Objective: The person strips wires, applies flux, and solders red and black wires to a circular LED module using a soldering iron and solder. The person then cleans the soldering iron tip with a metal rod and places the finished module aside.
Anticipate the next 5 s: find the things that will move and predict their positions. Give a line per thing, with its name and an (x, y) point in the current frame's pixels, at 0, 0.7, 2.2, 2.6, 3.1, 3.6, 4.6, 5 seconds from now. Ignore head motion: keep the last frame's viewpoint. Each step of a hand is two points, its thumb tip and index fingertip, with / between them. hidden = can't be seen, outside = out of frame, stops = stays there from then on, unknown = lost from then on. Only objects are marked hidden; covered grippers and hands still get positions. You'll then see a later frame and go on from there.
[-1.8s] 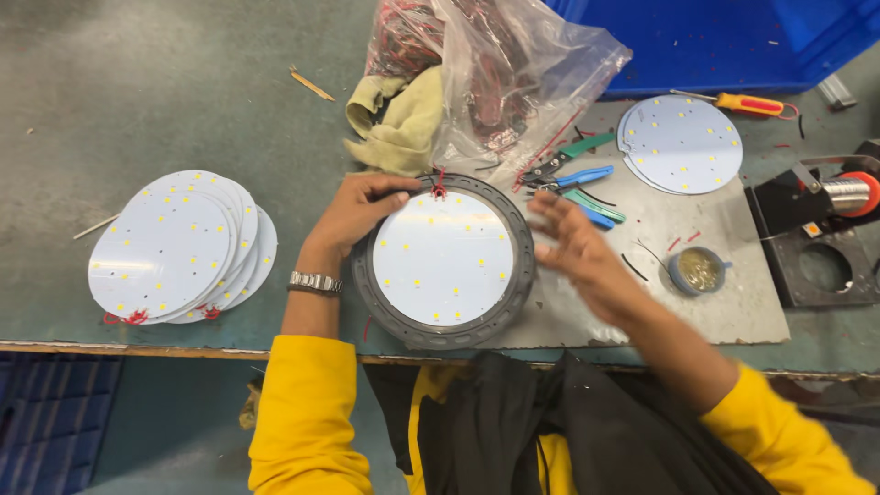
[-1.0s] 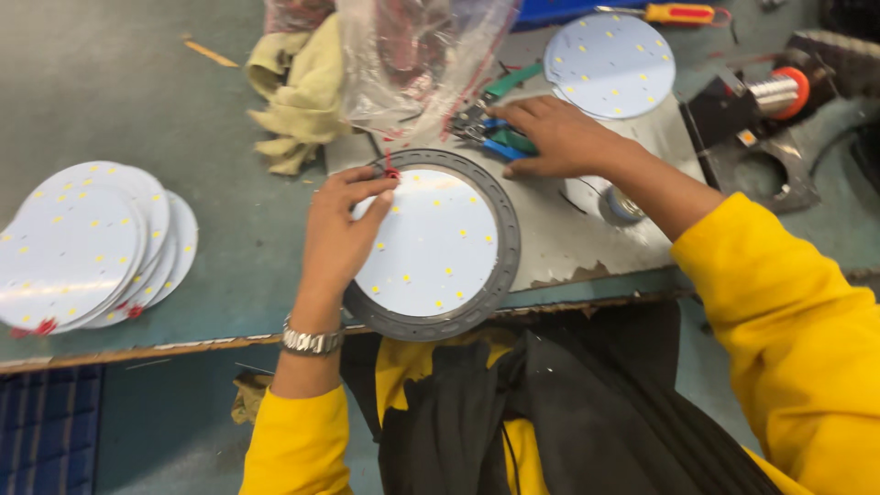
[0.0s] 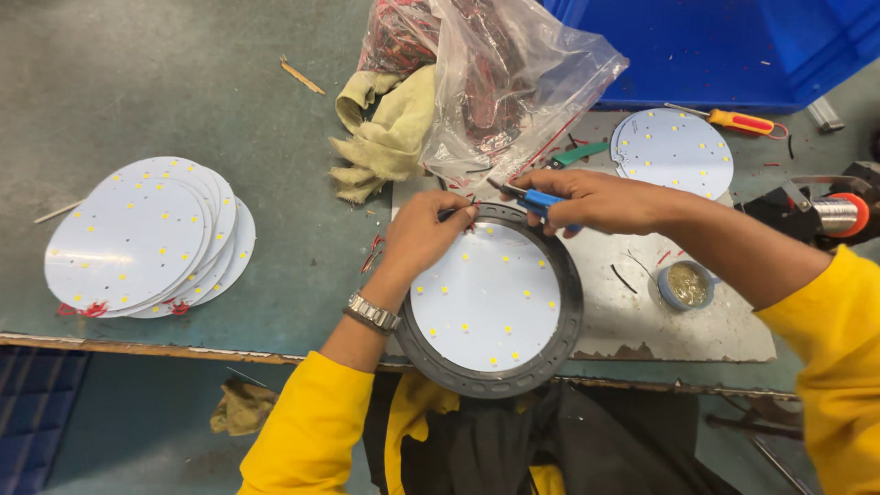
round LED module in black housing with wires: (485, 298) (508, 322) stops
blue-handled wire cutters: (532, 198) (553, 223) (547, 215) (546, 215) (554, 185) (546, 205) (547, 209) (544, 189)
left hand: (479, 209)/(473, 210) (497, 224)/(496, 224) stops
right hand: (552, 224)/(507, 193) (567, 246)/(537, 233) (563, 240)/(532, 228) (564, 240)/(531, 228) (560, 211)/(531, 200) (561, 227)/(526, 217) (571, 229)/(534, 224) (553, 211)/(527, 205)

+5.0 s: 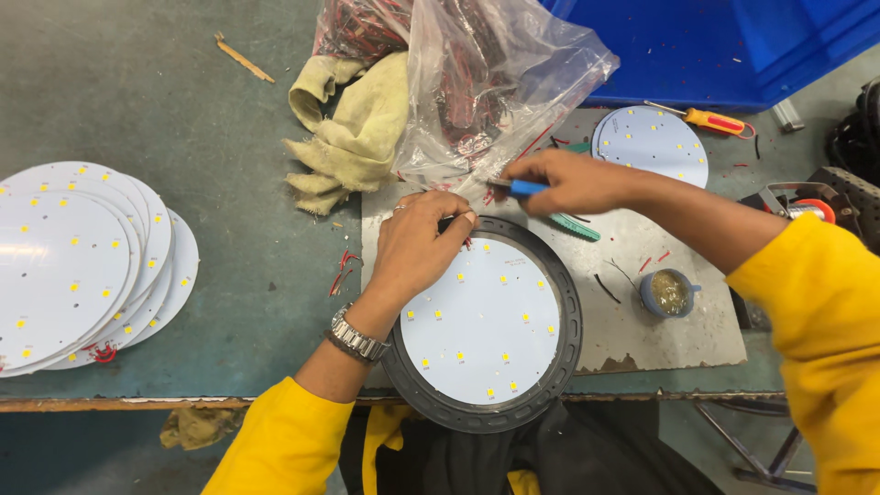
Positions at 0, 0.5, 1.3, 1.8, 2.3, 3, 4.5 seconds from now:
round LED module in black housing with wires: (480, 323) (472, 311) (496, 289) (497, 267) (511, 285) stops
blue-handled wire cutters: (520, 187) (505, 165) (519, 166) stops
left hand: (470, 220)/(467, 220) (432, 193)/(432, 201) (402, 281)/(394, 256) (395, 272)/(396, 235) (417, 318)/(418, 293) (423, 298)/(430, 282) (445, 307)/(436, 291)
right hand: (529, 211)/(502, 203) (507, 194)/(499, 151) (552, 341)/(607, 280) (568, 266)/(582, 210) (580, 268)/(593, 220) (586, 269)/(596, 225) (585, 271)/(594, 230)

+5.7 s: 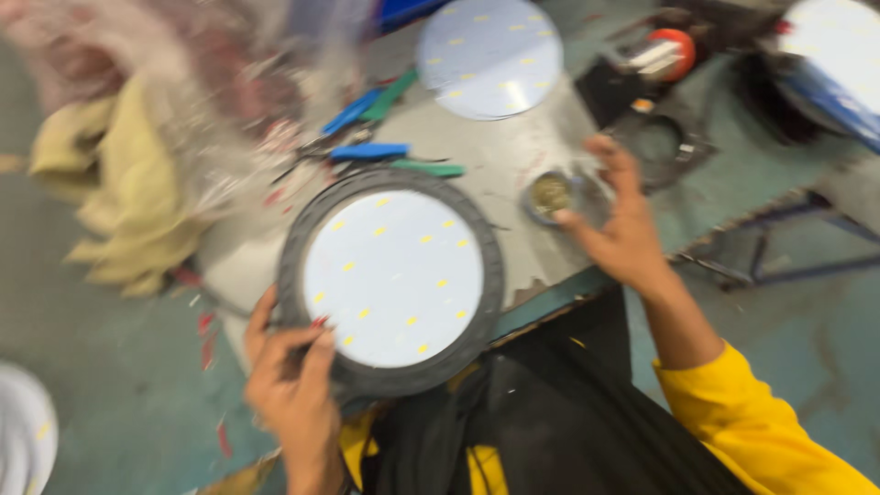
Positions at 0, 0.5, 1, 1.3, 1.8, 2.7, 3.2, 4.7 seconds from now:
round LED module in black housing with wires: (392, 281) (389, 284) (408, 264) stops
small blue cup of flux: (550, 195) (544, 201) (369, 285) (350, 297) (342, 312) (345, 310) (341, 314) (541, 175)
left hand: (328, 335)/(322, 330) (319, 342)/(314, 337) (342, 315)/(345, 312) (352, 312)/(350, 313) (353, 312)/(345, 316) (351, 312)/(344, 317) (353, 312)/(345, 312) (325, 305)/(321, 302)
right hand: (560, 217)/(601, 140) (528, 238)/(589, 134) (408, 305)/(386, 218) (401, 309)/(362, 245) (400, 314)/(355, 268) (403, 315)/(370, 225) (399, 311)/(357, 233) (555, 201)/(619, 119)

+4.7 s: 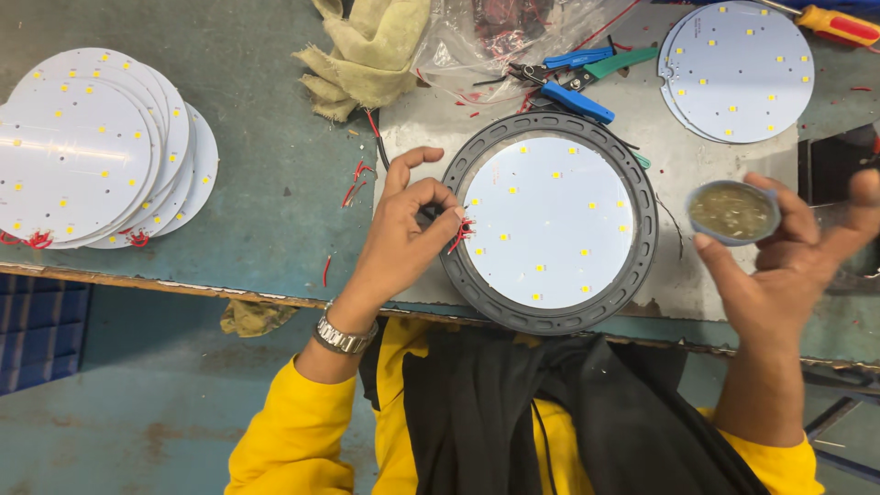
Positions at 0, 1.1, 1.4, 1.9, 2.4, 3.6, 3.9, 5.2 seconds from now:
round LED module in black housing with wires: (549, 221) (543, 223) (541, 224) (537, 223) (502, 226) (487, 191) (507, 188) (499, 238)
left hand: (456, 218)/(453, 214) (455, 229)/(451, 228) (454, 229)/(449, 229) (451, 229)/(445, 227) (418, 228)/(413, 228) (419, 182)/(408, 190) (427, 176)/(414, 187) (415, 246)/(413, 245)
right hand: (702, 247)/(842, 203) (701, 238)/(815, 202) (698, 238)/(811, 203) (701, 246)/(819, 212) (866, 281)/outside unknown

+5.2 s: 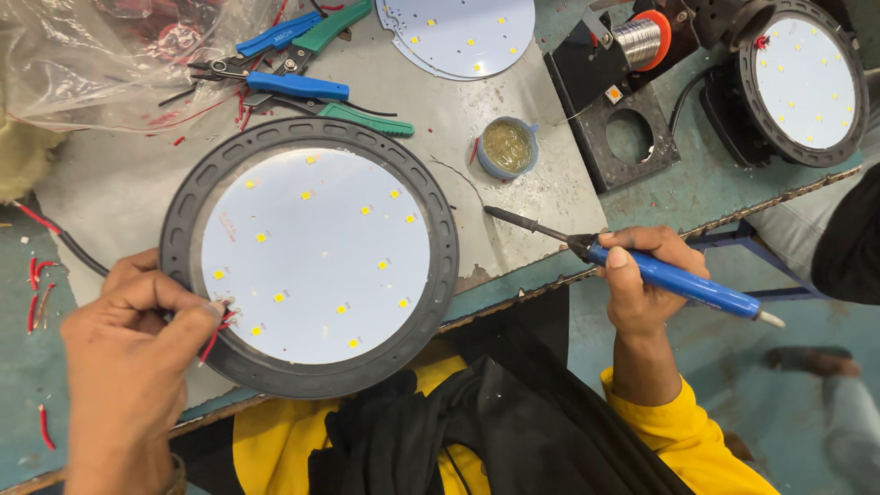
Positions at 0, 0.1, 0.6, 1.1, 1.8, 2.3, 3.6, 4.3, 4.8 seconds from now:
round LED module in black housing with wires: (314, 256) (318, 257) (323, 255) (331, 253) (352, 242) (358, 227) (358, 230) (351, 236) (353, 239)
blue soldering iron: (646, 269) (649, 267) (645, 254) (650, 234) (648, 163) (498, 167) (481, 195) (445, 224) (438, 184)
left hand: (209, 310)/(204, 310) (216, 314)/(210, 312) (225, 312)/(218, 309) (236, 307)/(231, 303) (270, 289)/(257, 288) (277, 270)/(263, 276) (269, 280)/(257, 280) (262, 288)/(249, 290) (257, 292)/(246, 294)
right hand: (618, 248)/(613, 238) (621, 245)/(615, 236) (618, 231)/(613, 226) (630, 212)/(626, 213) (672, 137)/(641, 157) (479, 151)/(477, 168) (446, 185)/(450, 198) (395, 230)/(399, 228) (402, 183)/(404, 192)

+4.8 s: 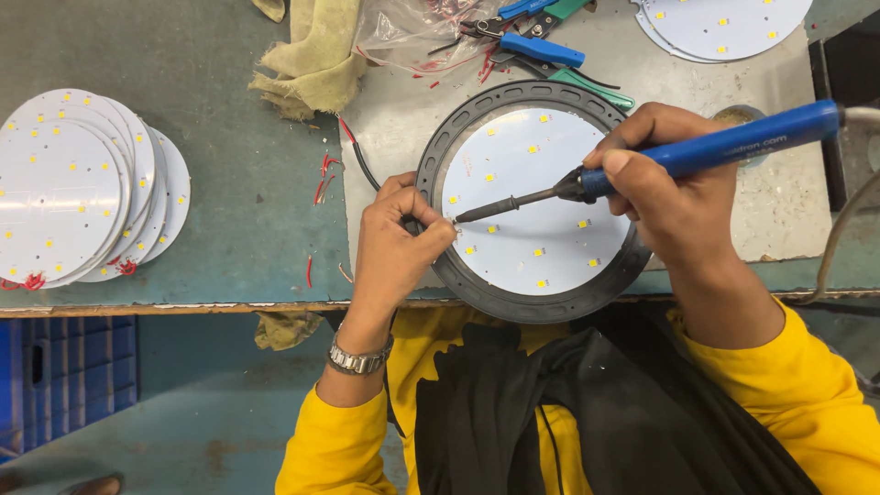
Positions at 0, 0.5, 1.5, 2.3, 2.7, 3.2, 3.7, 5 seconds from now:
blue soldering iron: (653, 164) (644, 140) (639, 134) (631, 122) (603, 140) (505, 82) (629, 74) (641, 119)
left hand: (445, 228)/(435, 227) (446, 231)/(436, 230) (440, 230)/(435, 230) (450, 245)/(443, 238) (453, 247)/(450, 235) (451, 245)/(448, 234) (451, 237)/(443, 231) (450, 232)/(433, 237)
right hand: (617, 155)/(611, 165) (610, 132)/(600, 143) (601, 129)/(590, 137) (601, 118)/(589, 129) (548, 154)/(546, 154) (455, 136)/(482, 129) (580, 87)/(567, 101) (590, 128)/(582, 143)

